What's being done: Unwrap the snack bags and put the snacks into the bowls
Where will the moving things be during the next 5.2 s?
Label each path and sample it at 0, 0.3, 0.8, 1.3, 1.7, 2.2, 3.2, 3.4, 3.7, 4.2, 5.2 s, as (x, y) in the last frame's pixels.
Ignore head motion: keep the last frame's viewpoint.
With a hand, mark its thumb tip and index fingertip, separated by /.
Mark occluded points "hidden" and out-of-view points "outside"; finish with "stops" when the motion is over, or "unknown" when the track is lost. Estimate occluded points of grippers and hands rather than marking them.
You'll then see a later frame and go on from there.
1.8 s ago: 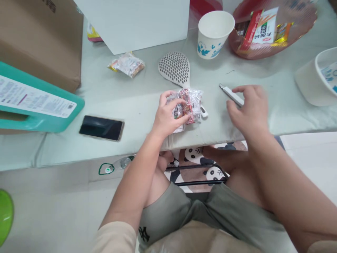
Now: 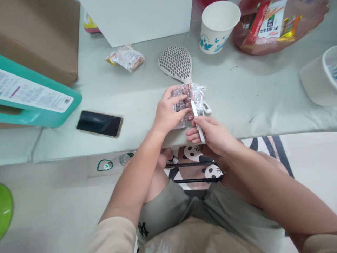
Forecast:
white utility knife: (197, 119) (194, 123) (193, 127) (192, 135) (192, 142) (187, 142) (255, 97) stops
clear plastic wrap: (191, 102) (191, 102) (191, 101) (191, 102) (192, 102) (192, 101) (186, 104) (184, 103) (176, 99) (165, 103) (160, 103)
red snack bar: (189, 102) (190, 100) (190, 100) (191, 101) (190, 102) (190, 101) (187, 108) (184, 107) (181, 108) (184, 116) (186, 111)
white snack packet with orange sticks printed on it: (180, 112) (180, 112) (181, 113) (181, 112) (181, 113) (179, 112) (183, 123) (182, 122) (177, 120) (177, 120) (184, 125)
small silvery snack packet: (199, 97) (199, 98) (199, 98) (199, 99) (199, 99) (199, 98) (188, 97) (186, 96) (179, 100) stops
left hand: (188, 108)/(188, 98) (187, 107)/(188, 99) (187, 108)/(189, 99) (187, 109)/(188, 99) (186, 108)/(188, 99) (186, 108)/(185, 99) (178, 106)/(172, 100) (177, 109)/(177, 103) (162, 95)/(162, 100) (141, 88)/(140, 96) (181, 108)/(184, 101)
right hand: (191, 118)/(191, 124) (190, 122)/(191, 130) (186, 127)/(189, 136) (185, 134)/(186, 141) (185, 141)/(186, 149) (184, 151)/(187, 154) (194, 117)/(191, 107) (193, 115)/(189, 107) (195, 114)/(195, 115) (203, 109)/(200, 107) (204, 109)/(203, 109)

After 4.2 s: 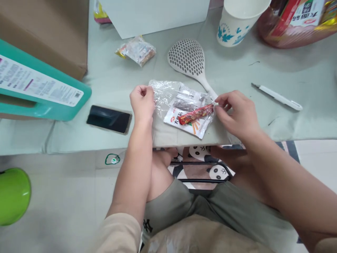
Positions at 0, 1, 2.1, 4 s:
clear plastic wrap: (176, 100) (170, 100) (187, 100) (212, 102)
red snack bar: (196, 115) (200, 110) (189, 122) (187, 122)
white snack packet with orange sticks printed on it: (187, 119) (195, 125) (180, 116) (180, 116)
left hand: (151, 83)/(150, 91) (193, 106)/(197, 98) (172, 100)/(176, 98) (167, 80)/(158, 76)
right hand: (218, 108)/(214, 105) (218, 108)/(218, 108) (214, 123)/(209, 126) (213, 96)/(209, 94)

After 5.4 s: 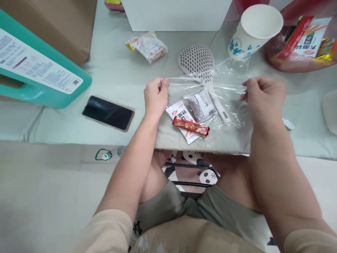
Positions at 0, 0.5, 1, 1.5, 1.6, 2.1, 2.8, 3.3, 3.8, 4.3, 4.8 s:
clear plastic wrap: (208, 91) (212, 101) (212, 97) (212, 94) (213, 94) (212, 95) (208, 98) (215, 90) (215, 90) (225, 84) (241, 99)
red snack bar: (191, 126) (185, 124) (182, 121) (194, 121) (196, 120) (186, 119) (213, 96) (206, 107) (207, 105) (222, 115) (236, 115)
white snack packet with orange sticks printed on it: (184, 120) (184, 115) (183, 116) (188, 122) (185, 124) (180, 123) (204, 97) (198, 101) (200, 99) (215, 113) (229, 112)
small silvery snack packet: (201, 105) (201, 105) (201, 105) (201, 105) (201, 105) (201, 105) (201, 105) (190, 101) (202, 98) (225, 94) hidden
left hand: (168, 75)/(168, 89) (182, 96)/(184, 101) (173, 98)/(178, 99) (168, 90)/(177, 99) (167, 87)/(177, 98) (172, 87)/(178, 99) (180, 86)/(181, 99) (200, 100)/(192, 98) (213, 108)/(200, 93) (220, 101)/(206, 88) (241, 90)/(230, 79)
right hand: (246, 82)/(241, 86) (186, 131)/(185, 122) (184, 135)/(183, 120) (196, 133)/(191, 119) (198, 131)/(193, 119) (181, 137)/(181, 127) (203, 114)/(206, 100) (196, 117)/(202, 97) (204, 114)/(208, 92) (233, 107)/(230, 95) (241, 109)/(238, 98)

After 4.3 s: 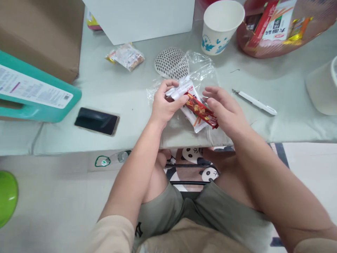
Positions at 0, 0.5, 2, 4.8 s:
clear plastic wrap: (195, 81) (214, 92) (226, 96) (203, 107)
red snack bar: (201, 110) (214, 109) (268, 25) (268, 25)
white snack packet with orange sticks printed on it: (194, 109) (208, 106) (301, 1) (300, 9)
left hand: (190, 97)/(179, 87) (207, 84)/(200, 75) (216, 99)/(217, 99) (197, 102)/(195, 108)
right hand: (203, 102)/(201, 90) (209, 102)/(209, 91) outside unknown

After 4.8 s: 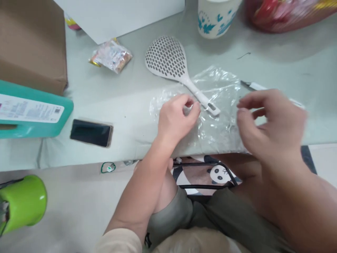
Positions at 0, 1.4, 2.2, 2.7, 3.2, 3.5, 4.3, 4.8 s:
clear plastic wrap: (205, 109) (213, 109) (205, 117) (200, 112) (209, 100) (208, 101) (205, 98) (227, 115)
left hand: (197, 104)/(195, 112) (176, 79)/(168, 90) (168, 67)/(178, 91) (128, 52)/(147, 78) (170, 82)/(161, 93) (150, 68)/(148, 85) (163, 99)/(160, 86) (156, 86)/(150, 95)

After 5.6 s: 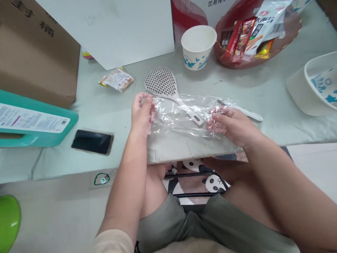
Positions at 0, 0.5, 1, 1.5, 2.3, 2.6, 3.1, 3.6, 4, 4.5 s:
clear plastic wrap: (183, 116) (196, 110) (198, 112) (198, 110) (230, 127) (260, 123) (200, 114) (193, 113) (193, 110) (189, 105)
left hand: (155, 91)/(147, 97) (162, 113)/(154, 100) (164, 118)/(165, 118) (163, 117)/(166, 117) (176, 109)/(160, 89) (173, 106)/(172, 94) (156, 99)/(161, 100) (160, 110)/(159, 107) (164, 114)/(162, 111) (158, 105)/(155, 104)
right hand: (209, 114)/(212, 112) (222, 106)/(229, 108) (221, 107)/(226, 109) (221, 103)/(230, 108) (235, 121)/(242, 125) (270, 115)/(267, 115) (227, 107)/(231, 107) (216, 113)/(222, 114) (216, 109)/(221, 109) (217, 108)/(221, 106)

